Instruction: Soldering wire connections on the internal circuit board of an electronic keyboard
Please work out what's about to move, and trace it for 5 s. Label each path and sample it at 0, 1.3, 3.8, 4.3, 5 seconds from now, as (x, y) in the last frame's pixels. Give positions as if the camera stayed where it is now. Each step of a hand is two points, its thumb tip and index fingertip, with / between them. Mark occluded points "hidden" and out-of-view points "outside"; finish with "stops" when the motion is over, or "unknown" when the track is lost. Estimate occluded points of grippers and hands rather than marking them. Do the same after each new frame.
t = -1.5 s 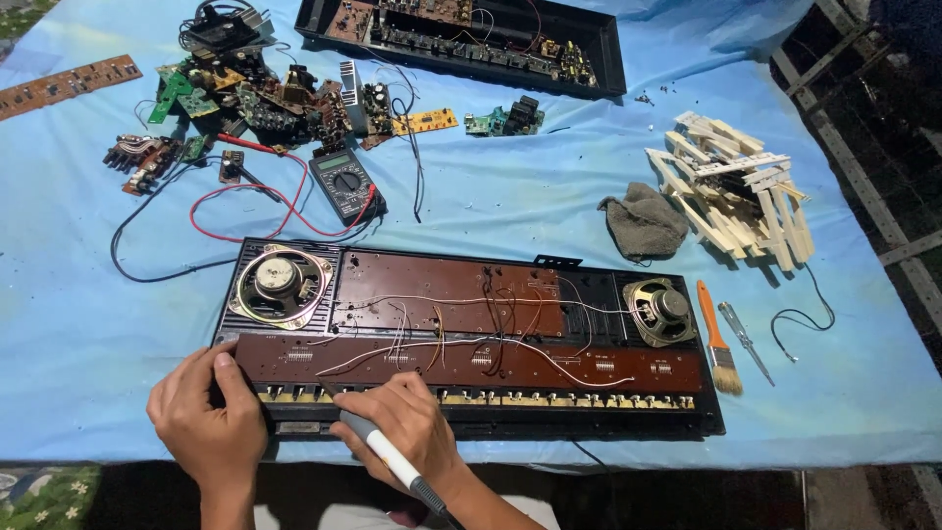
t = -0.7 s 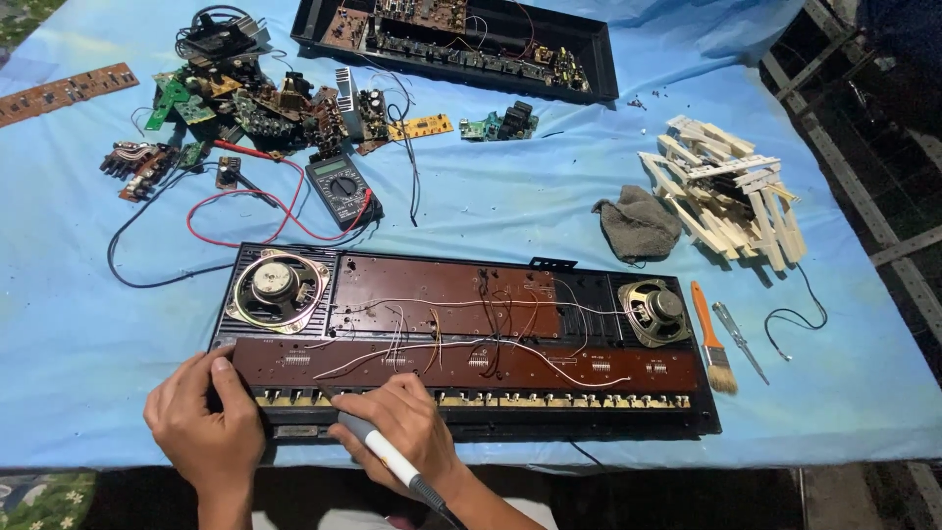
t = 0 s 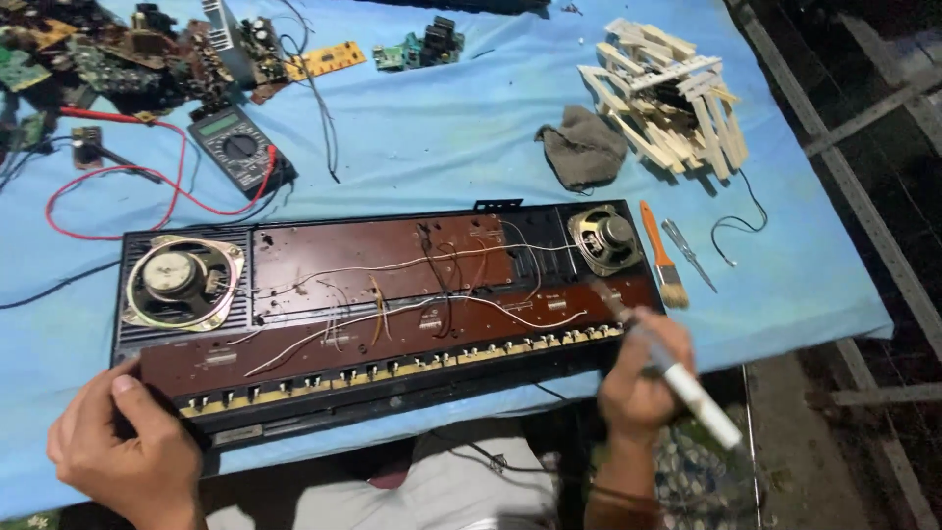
white and grey soldering iron: (674, 374) (634, 295) (637, 303) stops
left hand: (122, 388)/(132, 368) (124, 390)/(134, 374) (129, 402)/(140, 385) stops
right hand: (639, 319)/(644, 305) (605, 274)/(613, 263) (605, 280)/(612, 270) stops

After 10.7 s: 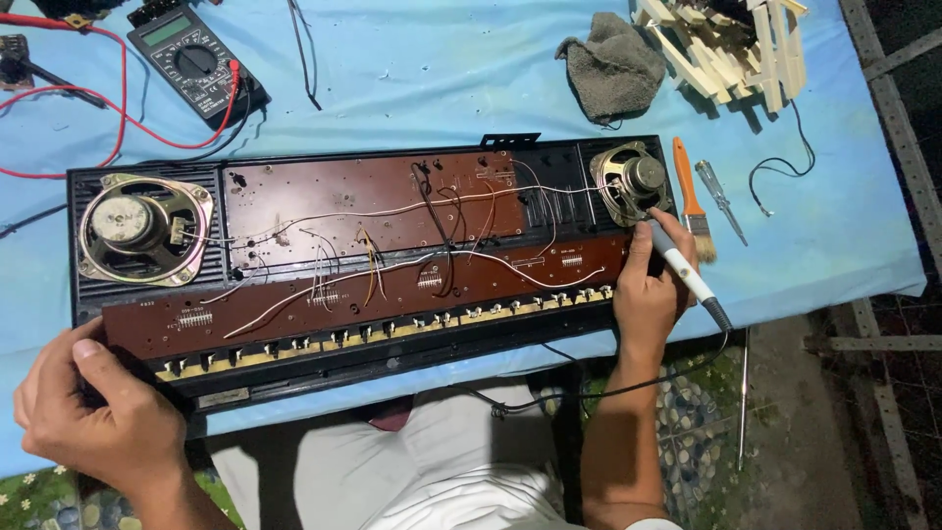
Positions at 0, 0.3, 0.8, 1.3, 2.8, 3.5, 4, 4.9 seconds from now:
white and grey soldering iron: (673, 256) (690, 271) (779, 324) (722, 369) outside outside stops
left hand: (90, 348)/(101, 327) (91, 349)/(101, 329) (92, 351)/(100, 329) (94, 334)/(106, 319) (136, 514)/(141, 493) (146, 514)/(154, 494) (181, 524)/outside (92, 449)/(107, 414)
right hand: (640, 227)/(649, 215) (671, 240)/(685, 225) (768, 294)/(795, 284) (704, 331)/(736, 319) outside outside (271, 426)/(232, 402) (712, 300)/(722, 276)

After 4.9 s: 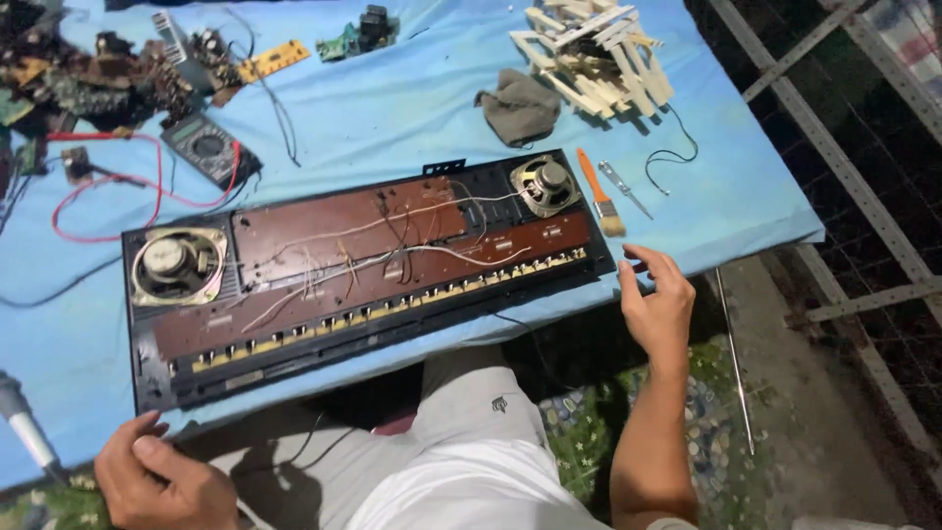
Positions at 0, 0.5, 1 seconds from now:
left hand: (141, 445)/(151, 421) (257, 424)/(268, 423) (192, 383)/(201, 385)
right hand: (625, 267)/(627, 246) (661, 211)/(668, 196) (590, 166)/(593, 146)

